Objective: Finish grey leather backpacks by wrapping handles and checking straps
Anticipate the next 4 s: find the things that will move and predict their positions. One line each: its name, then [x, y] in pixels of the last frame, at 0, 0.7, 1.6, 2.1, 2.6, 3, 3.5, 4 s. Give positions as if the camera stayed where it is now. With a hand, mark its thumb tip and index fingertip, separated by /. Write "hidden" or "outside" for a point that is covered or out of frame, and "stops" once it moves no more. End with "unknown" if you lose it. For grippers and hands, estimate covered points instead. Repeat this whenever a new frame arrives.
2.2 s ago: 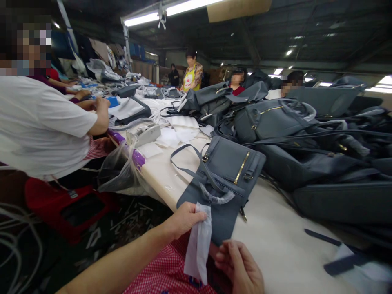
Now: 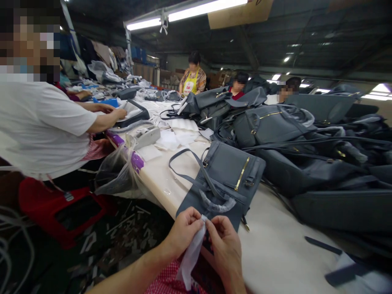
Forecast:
white wrapping paper strip: [192, 252] [201, 237] hidden hidden [196, 247] [197, 238] [191, 255] [191, 254]
right hand: [206, 222]/[210, 227] [218, 219]/[216, 213] outside unknown

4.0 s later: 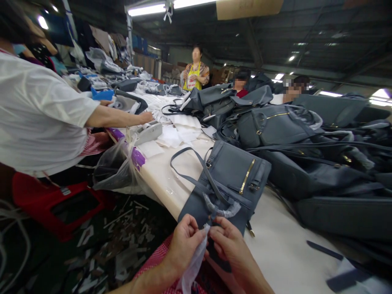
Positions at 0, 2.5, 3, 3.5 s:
grey leather backpack with wrapped handle: [229, 187] hidden [208, 104] [295, 73]

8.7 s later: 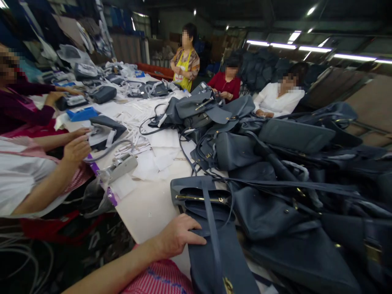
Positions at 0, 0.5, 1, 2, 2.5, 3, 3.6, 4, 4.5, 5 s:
grey leather backpack with gold snap: [211, 237] [208, 246] [195, 236] [193, 228] [196, 223] [194, 225] stops
left hand: [195, 240]/[207, 246] [187, 266]/[195, 272] [178, 241]/[185, 223] [180, 230]/[189, 221] [188, 222]/[194, 221] [192, 226]/[193, 229] [189, 220]/[191, 226] [193, 226]/[193, 226] [191, 227]/[191, 230] [153, 246]/[161, 239]

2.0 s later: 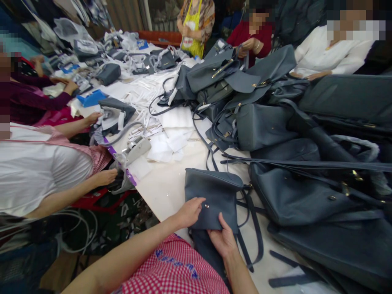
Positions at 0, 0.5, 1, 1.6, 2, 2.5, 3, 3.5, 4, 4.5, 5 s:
grey leather backpack with gold snap: [212, 209] [215, 205] [213, 207] [213, 208] [212, 207] [210, 207] [212, 206] [215, 201] [212, 201] [210, 195] [210, 193]
left hand: [198, 210]/[207, 202] [208, 205]/[214, 204] [212, 208]/[212, 211] [209, 204]/[211, 209] [212, 208]/[213, 208] [210, 209]/[210, 212] [173, 225]/[180, 218] [191, 218]/[197, 210] [198, 223]/[202, 224] [188, 223]/[192, 224] [189, 225]/[189, 218]
right hand: [219, 212]/[215, 209] [225, 214]/[219, 209] [224, 217]/[219, 210] [225, 218]/[222, 212] [221, 222]/[221, 213] [221, 221]/[220, 213] [225, 211]/[225, 205] [230, 191]/[228, 184] [209, 221]/[200, 230] [192, 214]/[192, 217] [189, 216]/[190, 216]

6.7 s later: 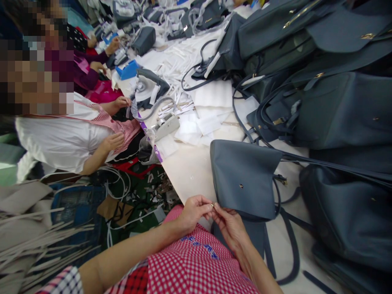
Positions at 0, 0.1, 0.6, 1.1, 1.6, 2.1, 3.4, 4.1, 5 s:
left hand: [215, 208]/[212, 207] [215, 209]/[213, 206] [210, 207]/[208, 209] [207, 209]/[209, 211] [207, 201]/[209, 204] [209, 206]/[210, 212] [221, 218]/[211, 222] [208, 221]/[213, 225] [212, 222]/[209, 223]
right hand: [214, 205]/[214, 206] [213, 205]/[214, 206] [212, 206]/[215, 209] [212, 206]/[214, 208] [214, 204]/[214, 205] [214, 204]/[217, 209] [211, 213]/[217, 222] [211, 212]/[216, 220] [212, 213]/[213, 221]

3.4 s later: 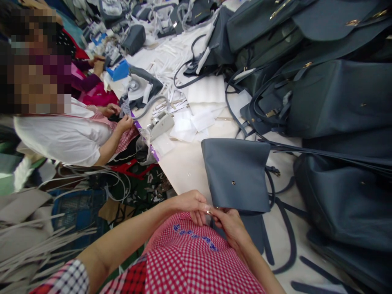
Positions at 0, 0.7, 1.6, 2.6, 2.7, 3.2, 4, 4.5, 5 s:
left hand: [216, 211]/[207, 216] [205, 216]/[210, 219] [209, 216]/[207, 217] [215, 215]/[207, 218] [213, 214]/[207, 218] [215, 212]/[221, 196] [226, 186]/[233, 201] [229, 190]/[228, 204] [231, 194]/[226, 206]
right hand: [207, 207]/[214, 215] [208, 206]/[213, 214] [209, 208]/[210, 215] [209, 208]/[213, 219] [208, 208]/[213, 217] [213, 199]/[213, 200] [239, 188]/[231, 184] [234, 192]/[228, 192] [236, 196]/[229, 195]

